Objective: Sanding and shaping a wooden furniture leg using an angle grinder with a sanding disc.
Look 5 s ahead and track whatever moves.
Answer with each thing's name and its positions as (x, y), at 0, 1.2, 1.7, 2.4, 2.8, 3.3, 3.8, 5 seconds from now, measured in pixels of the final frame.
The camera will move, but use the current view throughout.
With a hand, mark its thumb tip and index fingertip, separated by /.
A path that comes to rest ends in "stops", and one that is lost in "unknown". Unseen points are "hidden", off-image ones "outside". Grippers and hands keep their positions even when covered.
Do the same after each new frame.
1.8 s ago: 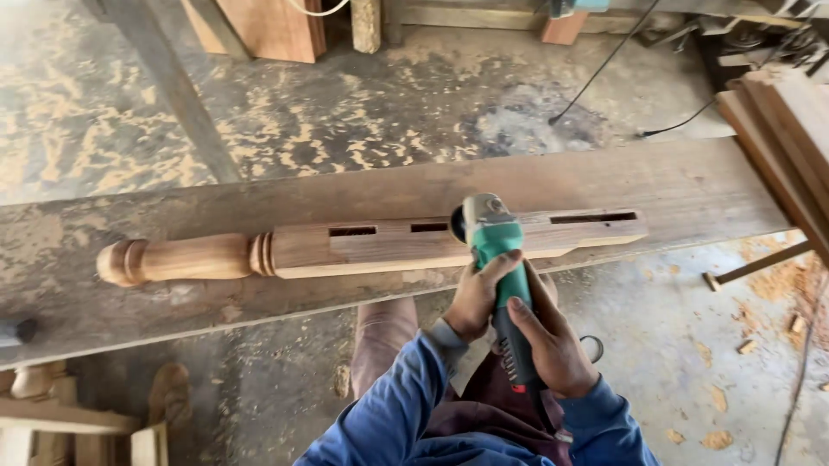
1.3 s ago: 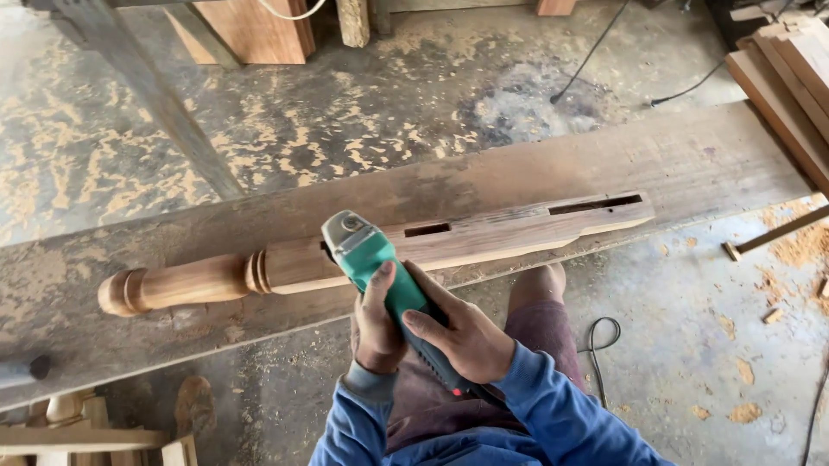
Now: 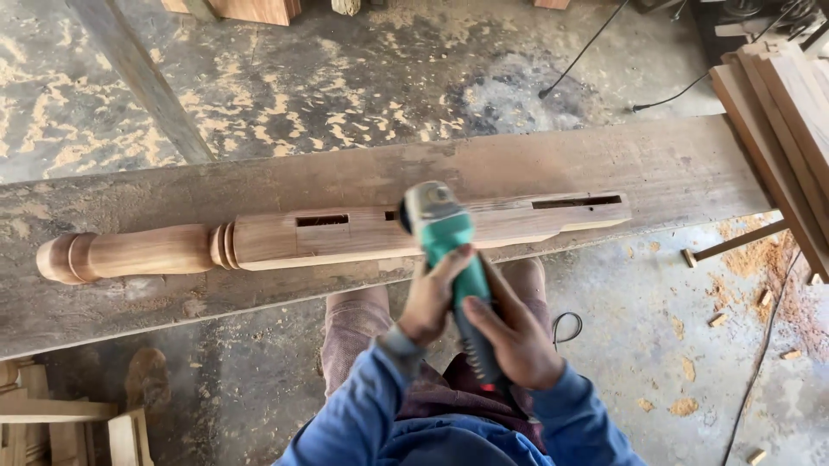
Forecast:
green angle grinder: (462, 272) (557, 299) (484, 297) (445, 289) (468, 294) (396, 300) (395, 282) (464, 277)
left hand: (465, 250)/(471, 246) (457, 291)/(475, 282) (480, 275)/(504, 275) (432, 272)/(455, 261) (467, 268)/(486, 270) (383, 281)/(411, 269) (394, 263)/(418, 264) (461, 252)/(480, 253)
right hand: (474, 299)/(478, 253) (543, 332)/(548, 288) (490, 307)/(485, 279) (452, 319)/(452, 276) (472, 302)/(464, 277) (394, 321)/(392, 283) (407, 296)/(403, 274) (473, 284)/(465, 270)

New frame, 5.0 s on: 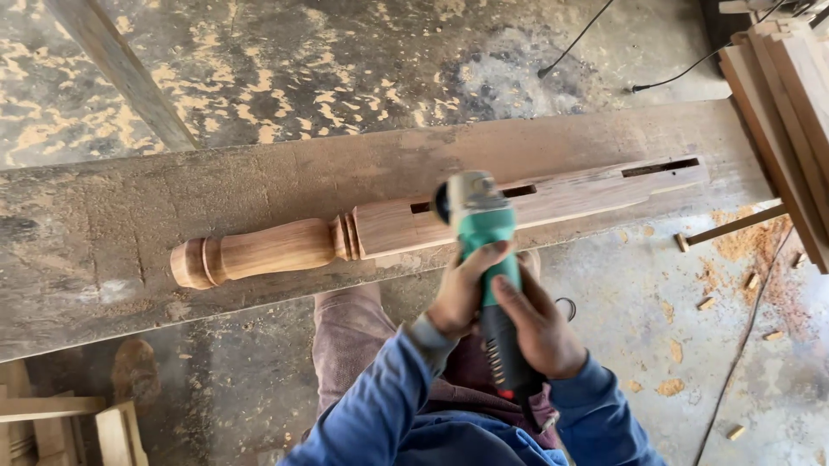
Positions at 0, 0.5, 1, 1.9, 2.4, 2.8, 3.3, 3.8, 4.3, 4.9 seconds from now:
green angle grinder: (496, 272) (487, 298) (466, 311) (473, 294) (557, 278) (446, 293) (453, 302) (473, 305) (439, 295) (535, 282)
left hand: (499, 246)/(513, 247) (485, 278)/(504, 283) (461, 290)/(482, 280) (459, 284)/(471, 273) (567, 251)/(572, 259) (444, 272)/(464, 273) (450, 280)/(465, 282) (470, 282)/(490, 281) (439, 272)/(461, 272) (525, 246)/(543, 253)
right hand: (508, 280)/(492, 263) (487, 316)/(471, 285) (470, 331)/(456, 292) (495, 338)/(497, 285) (563, 286)/(544, 268) (456, 311)/(450, 272) (456, 321)/(450, 287) (476, 325)/(469, 287) (443, 313)/(433, 278) (537, 294)/(523, 268)

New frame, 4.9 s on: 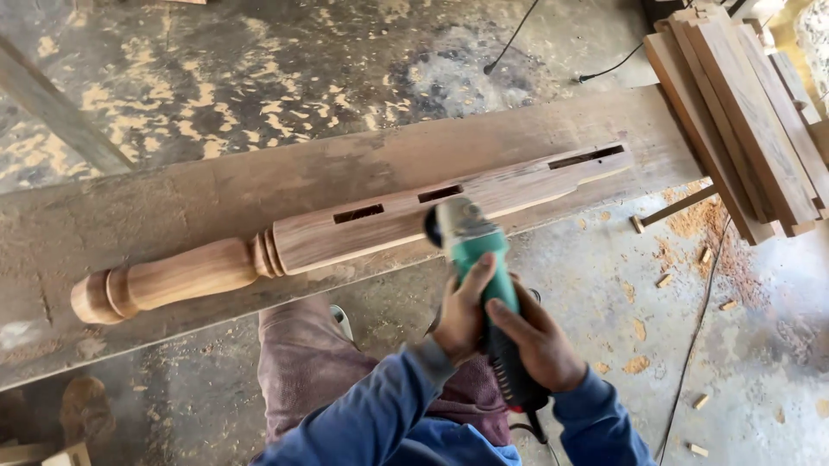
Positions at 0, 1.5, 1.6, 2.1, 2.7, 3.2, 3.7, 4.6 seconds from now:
green angle grinder: (495, 291) (362, 292) (361, 291) (486, 260) (687, 387) (642, 465) (627, 453) (522, 279)
turned wooden furniture leg: (365, 230) (365, 230) (365, 230) (365, 230) (370, 234) (402, 168) (347, 201) (291, 209)
left hand: (480, 256)/(502, 260) (350, 265)/(378, 256) (339, 264)/(372, 256) (474, 228)/(492, 231) (444, 252)/(443, 181) (438, 206)/(410, 136) (378, 251)/(366, 174) (507, 279)/(528, 274)
right hand: (496, 304)/(484, 276) (372, 306)/(364, 265) (369, 309)/(357, 267) (492, 272)/(480, 243) (683, 399)/(669, 378) outside/(634, 455) (610, 464)/(608, 446) (536, 301)/(520, 264)

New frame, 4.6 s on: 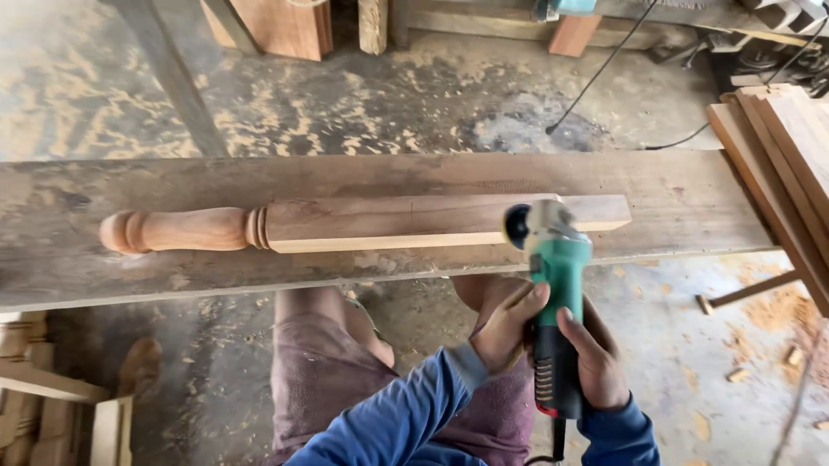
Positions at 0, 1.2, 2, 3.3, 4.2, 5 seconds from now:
green angle grinder: (558, 295) (341, 277) (525, 281) (398, 284) (475, 292) (616, 261)
left hand: (541, 289)/(566, 294) (323, 258)/(356, 244) (517, 252)/(539, 260) (384, 266)/(410, 271) (463, 270)/(485, 267) (624, 232)/(632, 249)
right hand: (569, 314)/(559, 284) (343, 287)/(344, 253) (532, 289)/(531, 267) (398, 298)/(401, 266) (475, 304)/(484, 267) (628, 263)/(621, 246)

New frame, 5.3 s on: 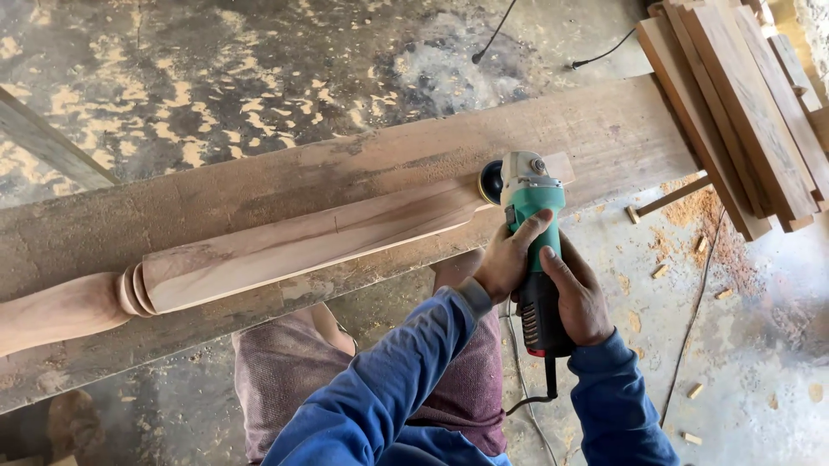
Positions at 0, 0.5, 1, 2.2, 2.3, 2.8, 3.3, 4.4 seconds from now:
green angle grinder: (539, 243) (484, 237) (365, 269) (428, 269) (452, 265) (538, 249) (487, 271) (506, 263)
left hand: (541, 212)/(551, 223) (478, 209)/(495, 214) (347, 240)/(375, 239) (413, 239)/(439, 236) (440, 235)/(464, 234) (534, 227)/(545, 238) (475, 246)/(490, 243) (502, 236)/(514, 243)
right hand: (549, 252)/(538, 223) (491, 248)/(480, 220) (367, 286)/(364, 243) (432, 281)/(428, 239) (457, 276)/(452, 236) (547, 266)/(536, 239) (502, 284)/(489, 246) (514, 278)/(503, 247)

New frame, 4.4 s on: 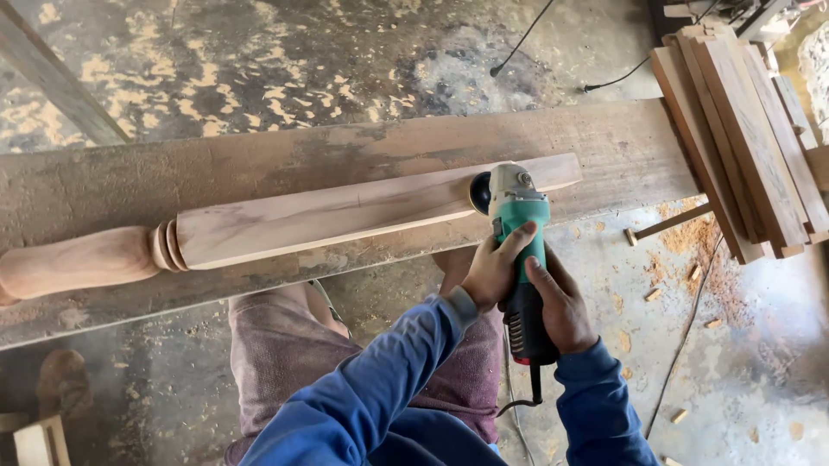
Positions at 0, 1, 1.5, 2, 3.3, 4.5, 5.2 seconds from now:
green angle grinder: (523, 252) (387, 271) (544, 250) (416, 276) (292, 277) (351, 296) (386, 306)
left hand: (522, 226)/(530, 237) (371, 249)/(397, 245) (546, 223)/(556, 236) (403, 252)/(426, 251) (269, 249)/(306, 247) (326, 269)/(357, 268) (369, 281)/(395, 277)
right hand: (532, 264)/(520, 239) (393, 289)/(392, 244) (556, 260)/(545, 236) (424, 291)/(418, 253) (295, 289)/(299, 246) (352, 314)/(352, 270) (387, 329)/(385, 274)

